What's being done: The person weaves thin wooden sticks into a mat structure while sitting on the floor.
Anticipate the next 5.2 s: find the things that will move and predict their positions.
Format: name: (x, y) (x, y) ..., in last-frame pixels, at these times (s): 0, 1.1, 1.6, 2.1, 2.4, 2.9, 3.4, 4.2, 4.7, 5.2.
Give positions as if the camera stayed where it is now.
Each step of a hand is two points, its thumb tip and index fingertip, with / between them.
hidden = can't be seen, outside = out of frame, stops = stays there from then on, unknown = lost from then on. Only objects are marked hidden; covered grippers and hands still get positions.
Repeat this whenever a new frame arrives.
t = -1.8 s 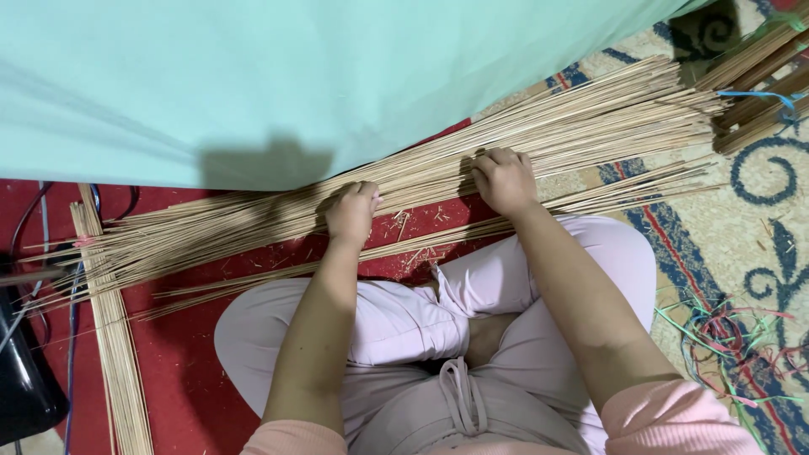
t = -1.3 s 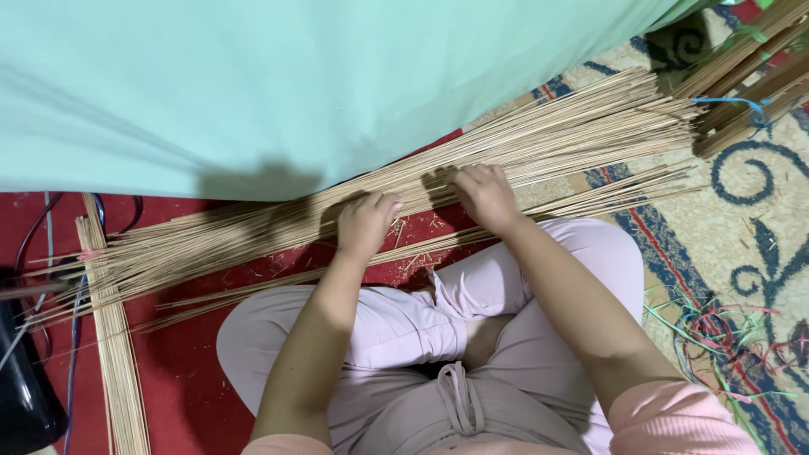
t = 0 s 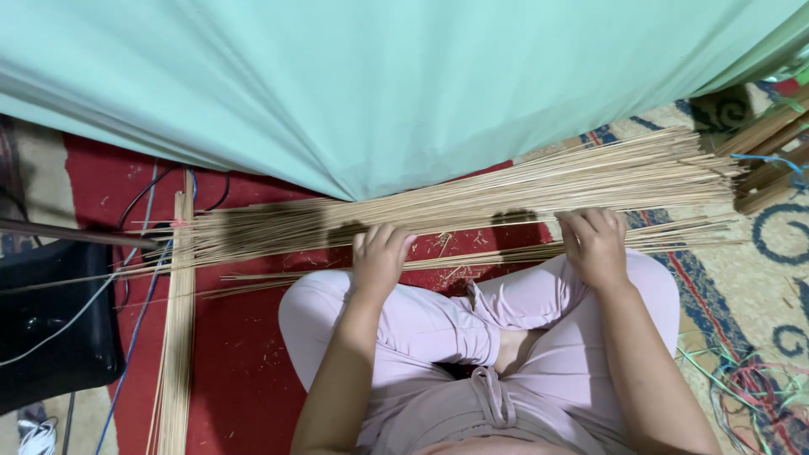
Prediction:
thin wooden stick: (423, 231) (425, 228) (438, 234) (439, 233) (438, 233) (438, 236) (437, 231) (453, 242) (448, 233) (445, 231)
left hand: (414, 239)/(406, 240) (416, 233)/(414, 233) (426, 237)/(421, 237) (421, 235)/(416, 233) (421, 237)/(418, 234) (424, 240)/(424, 236) (425, 237)/(423, 235) (441, 245)/(439, 244) (433, 240)/(431, 239) (430, 237)/(427, 238)
right hand: (563, 224)/(559, 219) (538, 223)/(538, 220) (530, 231)/(529, 227) (531, 234)/(532, 229) (531, 234)/(532, 230) (531, 235)/(529, 230) (536, 232)/(533, 228) (497, 247)/(493, 243) (541, 233)/(540, 231) (557, 229)/(552, 224)

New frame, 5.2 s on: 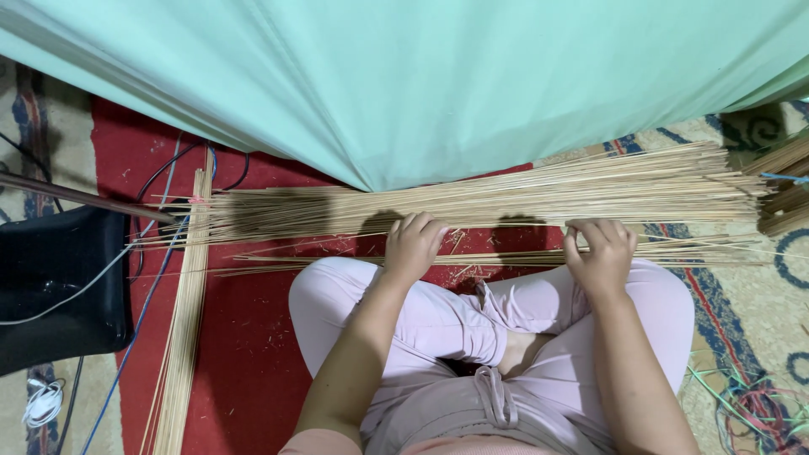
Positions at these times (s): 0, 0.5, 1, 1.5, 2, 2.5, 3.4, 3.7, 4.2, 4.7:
thin wooden stick: (460, 226) (462, 227) (455, 225) (452, 224) (455, 221) (452, 221) (451, 221) (471, 234) (474, 230) (460, 252)
left hand: (445, 230)/(441, 231) (445, 233)/(443, 232) (437, 228)/(436, 227) (389, 223)/(388, 222) (395, 221)/(396, 220) (394, 224)/(398, 229) (387, 222)/(397, 226) (451, 241)/(448, 238) (407, 230)/(408, 229) (407, 242)/(409, 247)
right hand: (573, 233)/(568, 228) (568, 235)/(567, 230) (581, 232)/(573, 223) (627, 230)/(621, 221) (630, 230)/(625, 222) (627, 228)/(622, 221) (628, 226)/(621, 219) (553, 241)/(546, 233) (576, 233)/(573, 232) (553, 244)/(549, 242)

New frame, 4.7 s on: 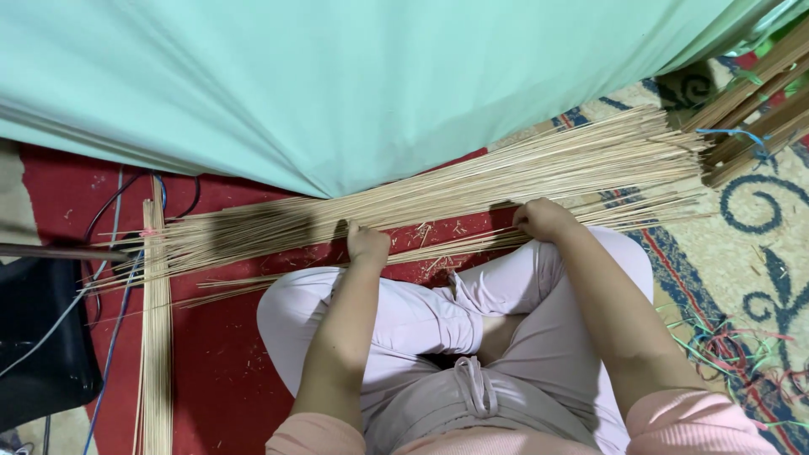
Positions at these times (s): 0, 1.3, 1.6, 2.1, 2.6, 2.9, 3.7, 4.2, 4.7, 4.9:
thin wooden stick: hidden hidden (429, 199) (431, 224) (413, 227) (416, 225) (411, 226) (417, 226) (410, 219) (417, 225)
left hand: (375, 247)/(379, 251) (400, 215)/(393, 213) (412, 210)/(407, 209) (421, 233)/(416, 232) (386, 236)/(381, 227) (396, 229)/(391, 225) (395, 230)/(389, 227) (403, 231)/(402, 228) (392, 225)/(391, 221) (403, 230)/(401, 228)
right hand: (518, 226)/(515, 225) (489, 197)/(491, 193) (479, 200)/(478, 197) (474, 222)/(467, 219) (520, 214)/(515, 210) (527, 209)/(528, 203) (520, 211)/(516, 207) (509, 217)/(504, 213) (525, 209)/(524, 205) (506, 219)/(500, 215)

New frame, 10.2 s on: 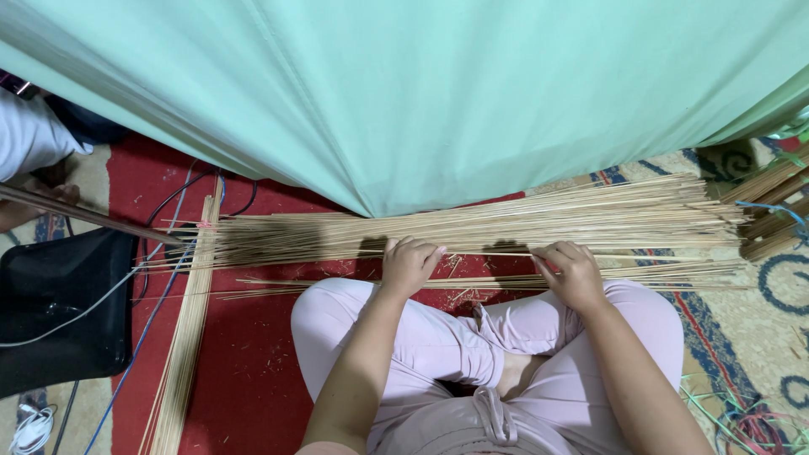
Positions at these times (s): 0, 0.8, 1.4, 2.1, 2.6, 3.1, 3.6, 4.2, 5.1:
thin wooden stick: (458, 253) (447, 255) (446, 258) (466, 277) hidden hidden hidden hidden hidden
left hand: (443, 250)/(434, 259) (425, 260)/(422, 257) (372, 262)/(364, 269) (418, 282)/(416, 278) (421, 244)/(423, 240) (422, 240)/(422, 236) (464, 251)/(456, 247) (471, 253)/(465, 251) (439, 249)/(434, 248)
right hand: (536, 260)/(534, 255) (512, 267)/(509, 261) (616, 273)/(609, 262) (534, 275)/(531, 271) (528, 243)/(525, 235) (525, 243)/(522, 235) (498, 248)/(492, 245) (501, 252)/(497, 248) (563, 245)/(563, 241)

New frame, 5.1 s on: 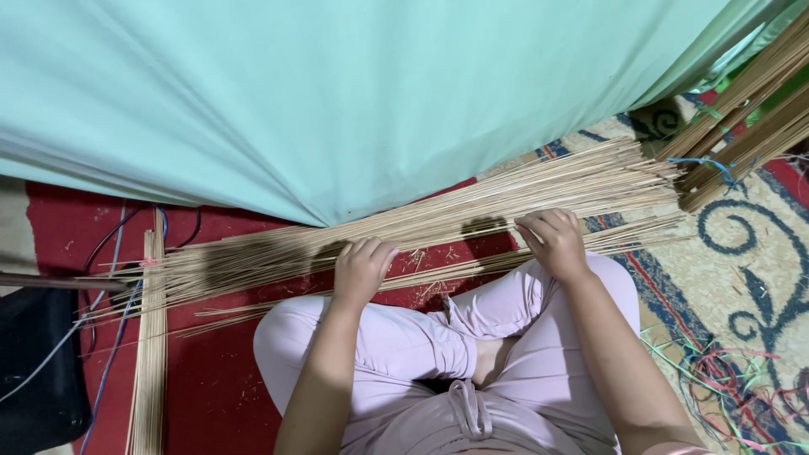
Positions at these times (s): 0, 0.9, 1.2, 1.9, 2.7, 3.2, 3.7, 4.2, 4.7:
thin wooden stick: (415, 246) (434, 259) (434, 253) (435, 246) (444, 242) (456, 239) (461, 239) (459, 236) (465, 242)
left hand: (397, 251)/(392, 251) (433, 261)/(417, 261) (426, 255)/(418, 256) (420, 252)/(420, 248) (411, 252)/(405, 251) (407, 250)/(402, 249) (410, 252)/(405, 252) (398, 250)/(395, 250) (304, 268)/(306, 286)
right hand: (518, 227)/(517, 223) (471, 259)/(470, 255) (485, 251)/(484, 247) (494, 242)/(484, 240) (504, 234)/(502, 230) (509, 236)/(505, 232) (506, 237)/(509, 237) (523, 235)/(518, 229) (572, 236)/(568, 230)

